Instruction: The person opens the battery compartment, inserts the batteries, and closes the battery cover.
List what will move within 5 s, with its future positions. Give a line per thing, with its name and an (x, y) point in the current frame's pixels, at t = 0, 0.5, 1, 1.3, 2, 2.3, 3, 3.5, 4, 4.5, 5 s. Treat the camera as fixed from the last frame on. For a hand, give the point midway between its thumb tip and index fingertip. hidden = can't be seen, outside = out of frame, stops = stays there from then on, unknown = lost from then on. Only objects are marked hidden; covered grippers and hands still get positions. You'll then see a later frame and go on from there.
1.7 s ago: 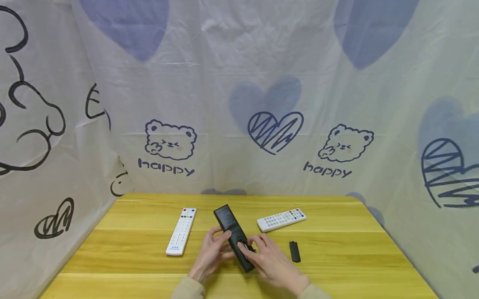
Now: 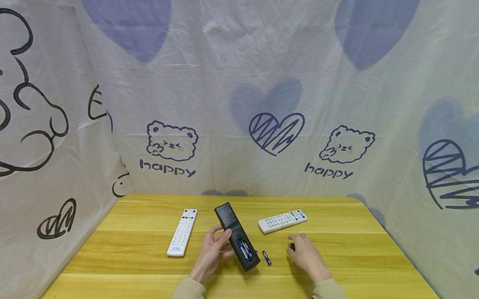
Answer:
black battery cover: (293, 248) (295, 248) (296, 252) (295, 253) (291, 251) (287, 248) (280, 243) (270, 243) (262, 244) (253, 247) (250, 251)
right hand: (284, 239) (287, 242) (288, 242) (287, 242) (285, 238) (281, 235) (275, 230) (266, 230) (258, 230) (251, 233) (247, 236)

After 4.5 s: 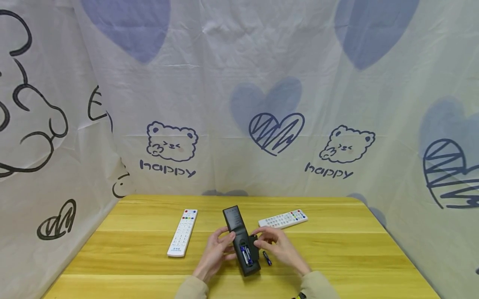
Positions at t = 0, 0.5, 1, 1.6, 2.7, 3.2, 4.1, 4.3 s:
black remote control: (241, 240) (243, 241) (243, 241) (244, 242) (245, 243) (244, 243) (219, 232) (213, 232)
black battery cover: (254, 248) (250, 252) (249, 254) (248, 255) (248, 258) (250, 257) hidden hidden
left hand: (233, 226) (235, 226) (235, 226) (237, 227) (238, 229) (236, 228) (222, 216) (217, 216)

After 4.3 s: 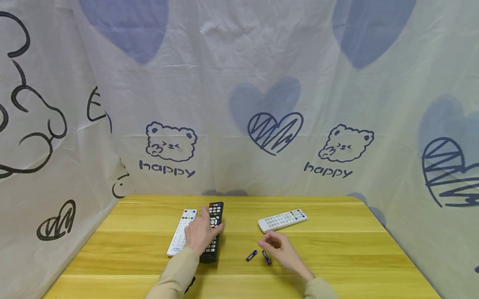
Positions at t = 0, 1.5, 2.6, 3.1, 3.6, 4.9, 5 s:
white remote control: (282, 220) (282, 220) (280, 220) (264, 221) (247, 228) (233, 215) (232, 215)
left hand: (216, 216) (239, 216) (265, 224) (251, 224) (243, 229) (232, 213) (232, 212)
right hand: (257, 239) (276, 230) stops

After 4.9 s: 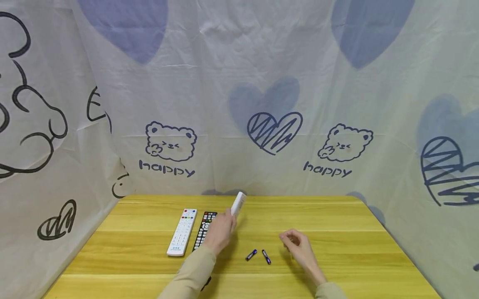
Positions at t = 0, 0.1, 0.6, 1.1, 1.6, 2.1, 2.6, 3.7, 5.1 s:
white remote control: (233, 214) (232, 214) (230, 223) (233, 230) (239, 236) (241, 239) (241, 241) (242, 242) (238, 240)
white battery cover: hidden hidden (230, 239) (238, 245) (244, 252) (244, 253) (245, 255) (245, 256) (248, 253)
left hand: (232, 213) (231, 212) (227, 209) (228, 216) (233, 221) (234, 223) (235, 224) (236, 226) (231, 224)
right hand: (276, 232) (276, 232) (275, 232) (266, 236) (249, 239) (242, 242) (241, 244) (241, 247) (245, 242)

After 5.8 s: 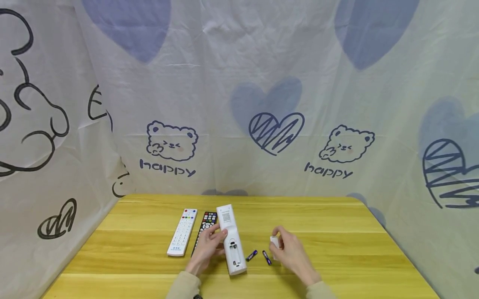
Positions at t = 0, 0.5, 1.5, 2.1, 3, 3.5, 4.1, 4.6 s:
white battery cover: (275, 243) (286, 241) (293, 247) stops
blue battery: (267, 257) (267, 257) (267, 257) (266, 255) (267, 254) (264, 245) (250, 249) (249, 252)
right hand: (268, 236) (280, 235) (265, 244) (258, 250) (261, 250) (259, 239) (249, 245) (248, 247)

